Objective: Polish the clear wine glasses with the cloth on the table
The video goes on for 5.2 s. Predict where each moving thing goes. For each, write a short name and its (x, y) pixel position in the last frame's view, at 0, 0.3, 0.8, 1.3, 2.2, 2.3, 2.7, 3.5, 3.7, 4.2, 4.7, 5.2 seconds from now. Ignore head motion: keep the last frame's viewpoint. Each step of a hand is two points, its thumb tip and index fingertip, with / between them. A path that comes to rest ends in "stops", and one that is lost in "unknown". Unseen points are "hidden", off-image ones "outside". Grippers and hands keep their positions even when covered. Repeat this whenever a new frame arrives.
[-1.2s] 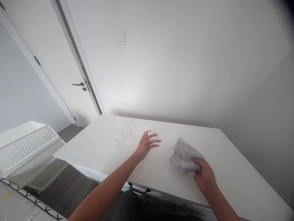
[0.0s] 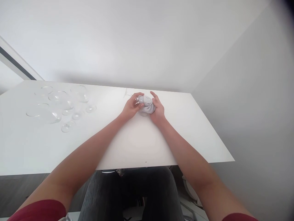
light grey cloth: (147, 105) (145, 106) (145, 107) (145, 107) (156, 103) (159, 101) (149, 97) (152, 105) (153, 105) (155, 96) (155, 97) (159, 98)
clear wine glass: (139, 100) (138, 101) (139, 100) (138, 101) (150, 104) (152, 102) (145, 98) (147, 106) (148, 107) (142, 93) (149, 102) (151, 102)
left hand: (144, 103)/(144, 96) (141, 98)/(138, 97) (143, 101)/(140, 96) (141, 97)/(139, 96) (149, 110)/(147, 104) (148, 109)/(146, 103) (144, 102)/(144, 101) (146, 111)/(147, 113) (146, 110)/(146, 112) (141, 100)/(138, 101) (146, 105)/(144, 109) (148, 109)/(146, 111)

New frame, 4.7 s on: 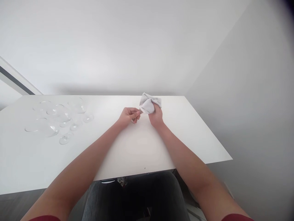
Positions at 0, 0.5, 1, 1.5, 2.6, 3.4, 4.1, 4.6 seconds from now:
light grey cloth: (149, 103) (152, 104) (145, 103) (145, 101) (138, 112) (148, 104) (145, 107) (146, 106)
clear wine glass: (143, 109) (145, 108) (140, 108) (139, 106) (133, 106) (129, 106) (129, 106) (131, 108)
left hand: (140, 112)/(140, 115) (144, 115)/(141, 118) (141, 110)/(140, 114) (141, 109)/(137, 117) (143, 115)/(137, 107) (134, 105)/(128, 99) (135, 114)/(129, 102) (137, 116)/(129, 105)
right hand: (152, 101)/(148, 100) (154, 98)/(144, 100) (150, 105)/(146, 104) (146, 102)/(144, 96) (140, 108)/(137, 113) (147, 103)/(148, 102) (139, 108)/(142, 107) (148, 102)/(145, 102)

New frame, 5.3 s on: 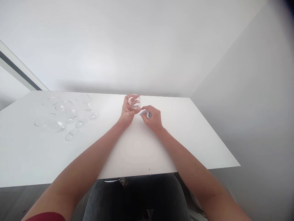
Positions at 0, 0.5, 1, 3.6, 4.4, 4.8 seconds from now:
light grey cloth: (147, 114) (141, 119) (154, 112) (146, 101) (145, 104) (144, 104)
clear wine glass: (136, 104) (142, 106) (160, 101) (171, 101) stops
clear wine glass: (86, 105) (86, 105) (86, 105) (126, 86) (124, 101) (129, 102)
left hand: (142, 109)/(135, 97) (146, 111)/(141, 98) (132, 100)/(134, 106) (134, 102)/(134, 106) (119, 97)/(124, 97) (123, 96)/(130, 97)
right hand: (145, 114)/(141, 110) (141, 121)/(138, 119) (153, 117)/(153, 113) (139, 93)/(138, 95) (147, 100)/(149, 101) (145, 101)/(144, 101)

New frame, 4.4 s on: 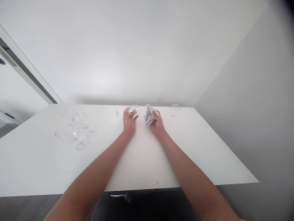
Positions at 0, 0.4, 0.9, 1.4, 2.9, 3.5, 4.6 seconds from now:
light grey cloth: (150, 115) (148, 114) (146, 117) (143, 114) (144, 114) (144, 116) (145, 114)
clear wine glass: (130, 112) (135, 112) (131, 113) (134, 112) (140, 110) stops
left hand: (125, 108)/(130, 108) (129, 108)/(135, 108) (125, 108)/(130, 108) (133, 109)/(135, 108) (139, 112)/(139, 108) (141, 113)/(140, 109) (142, 112)/(141, 110)
right hand: (151, 111)/(154, 112) (149, 112)/(149, 112) (152, 114)/(152, 113) (145, 117)/(148, 112) (147, 113)/(146, 106) (146, 112)/(145, 107) (144, 114)/(146, 107)

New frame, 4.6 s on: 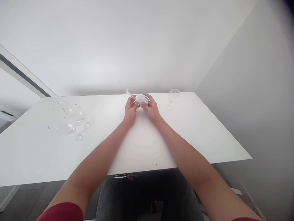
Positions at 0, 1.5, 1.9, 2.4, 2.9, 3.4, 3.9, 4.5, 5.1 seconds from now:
light grey cloth: (142, 101) (152, 98) (151, 97) (146, 102) (149, 108) (148, 107) (150, 103) (147, 102) (142, 108)
clear wine glass: (137, 99) (145, 104) (143, 99) (141, 98) (147, 104) (145, 100) (148, 101) (145, 100) (138, 99)
left hand: (139, 99)/(138, 97) (144, 107)/(143, 103) (142, 105)/(139, 98) (141, 102)/(138, 96) (147, 107)/(143, 105) (145, 108)/(143, 107) (149, 106)/(142, 109) (148, 108)/(143, 110) (134, 96)/(136, 97)
right hand: (141, 101)/(143, 94) (160, 95)/(157, 95) (159, 95)/(157, 100) (149, 97)/(149, 93) (150, 96)/(150, 96) (155, 94)/(156, 96) (156, 93)/(152, 95) (143, 99)/(145, 97) (143, 100)/(139, 108)

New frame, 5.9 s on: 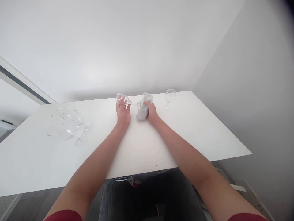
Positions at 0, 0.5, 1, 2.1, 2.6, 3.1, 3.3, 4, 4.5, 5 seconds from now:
light grey cloth: (144, 107) (142, 110) (146, 110) (144, 113) (141, 109) (141, 112) (141, 112) (138, 106) (146, 102) (144, 103)
clear wine glass: (125, 101) (129, 101) (133, 101) (133, 101) (124, 101) (123, 100) (124, 100) (124, 100) (139, 106) (139, 109)
left hand: (120, 98)/(121, 95) (130, 100)/(127, 93) (134, 102)/(132, 94) (134, 101)/(132, 94) (116, 98)/(124, 95) (117, 98)/(122, 94) (118, 98)/(123, 94) (122, 98)/(120, 93) (135, 98)/(136, 105) (138, 100)/(142, 107)
right hand: (144, 101)/(145, 99) (146, 97)/(140, 101) (145, 98)/(145, 104) (141, 100)/(143, 105) (148, 97)/(143, 98) (147, 99)/(150, 104) (149, 97)/(150, 104) (141, 103)/(143, 101) (153, 95)/(151, 100) (148, 96)/(148, 103)

